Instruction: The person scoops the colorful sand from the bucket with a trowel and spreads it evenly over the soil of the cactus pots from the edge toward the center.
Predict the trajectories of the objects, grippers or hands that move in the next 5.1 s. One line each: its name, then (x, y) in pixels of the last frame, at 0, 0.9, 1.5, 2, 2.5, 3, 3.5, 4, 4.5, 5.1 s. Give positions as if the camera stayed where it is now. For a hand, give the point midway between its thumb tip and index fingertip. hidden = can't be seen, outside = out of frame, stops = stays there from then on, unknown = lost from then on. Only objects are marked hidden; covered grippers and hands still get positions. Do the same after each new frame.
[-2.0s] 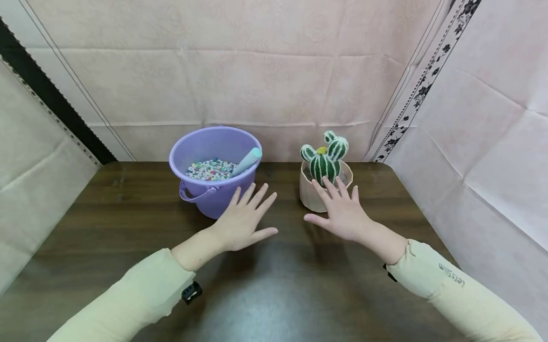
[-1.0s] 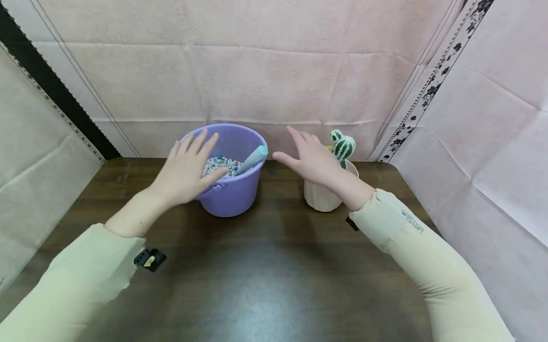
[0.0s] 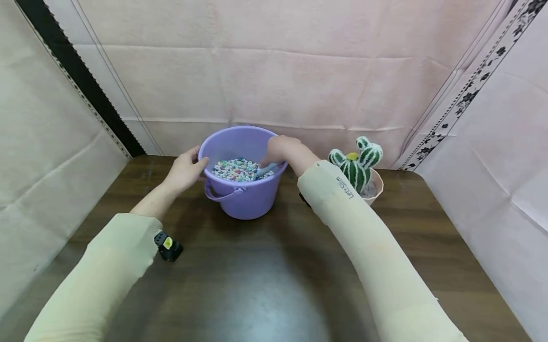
light blue trowel: (268, 169) (252, 162) (256, 156) (261, 154) (268, 154) (273, 156) (277, 155) (278, 153) (288, 144) (311, 125)
left hand: (204, 152) (205, 152) (203, 152) (203, 152) (203, 151) (203, 151) (203, 151) (204, 151) (200, 151) (205, 136)
right hand: (264, 164) (262, 159) (264, 156) (273, 152) (281, 152) (288, 151) (294, 146) (297, 140) (311, 130) (339, 112)

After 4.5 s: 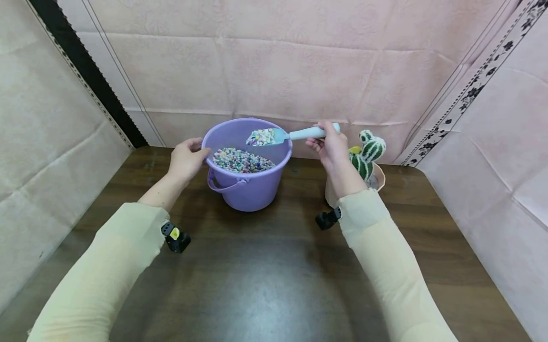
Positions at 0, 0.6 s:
light blue trowel: (292, 136) (315, 117)
left hand: (203, 143) (208, 127)
right hand: (315, 124) (343, 105)

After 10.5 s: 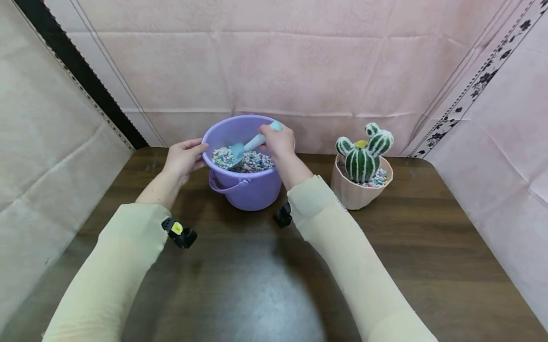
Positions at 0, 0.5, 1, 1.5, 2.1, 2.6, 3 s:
light blue trowel: (249, 146) (249, 145) (251, 141) (256, 137) (271, 128) (297, 111) (330, 99)
left hand: (204, 142) (204, 142) (203, 142) (202, 141) (201, 141) (199, 127) (225, 113)
right hand: (259, 129) (261, 129) (268, 126) (278, 124) (297, 115) (327, 101) (364, 89)

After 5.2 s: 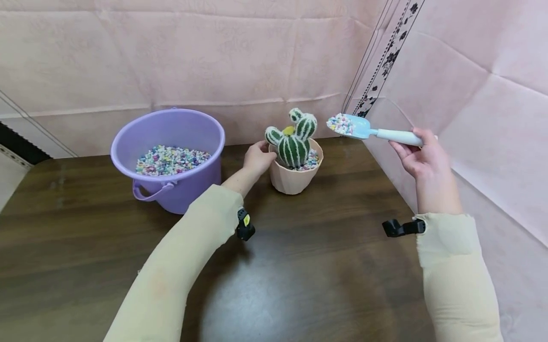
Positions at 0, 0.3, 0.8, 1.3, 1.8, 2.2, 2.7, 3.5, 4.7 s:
light blue trowel: (379, 133) (371, 147) (361, 157) (355, 158) (351, 157) (349, 154) (349, 152) (350, 150) (350, 138)
right hand: (410, 129) (398, 140) (387, 149) (381, 149) (376, 146) (374, 141) (373, 139) (374, 135) (369, 120)

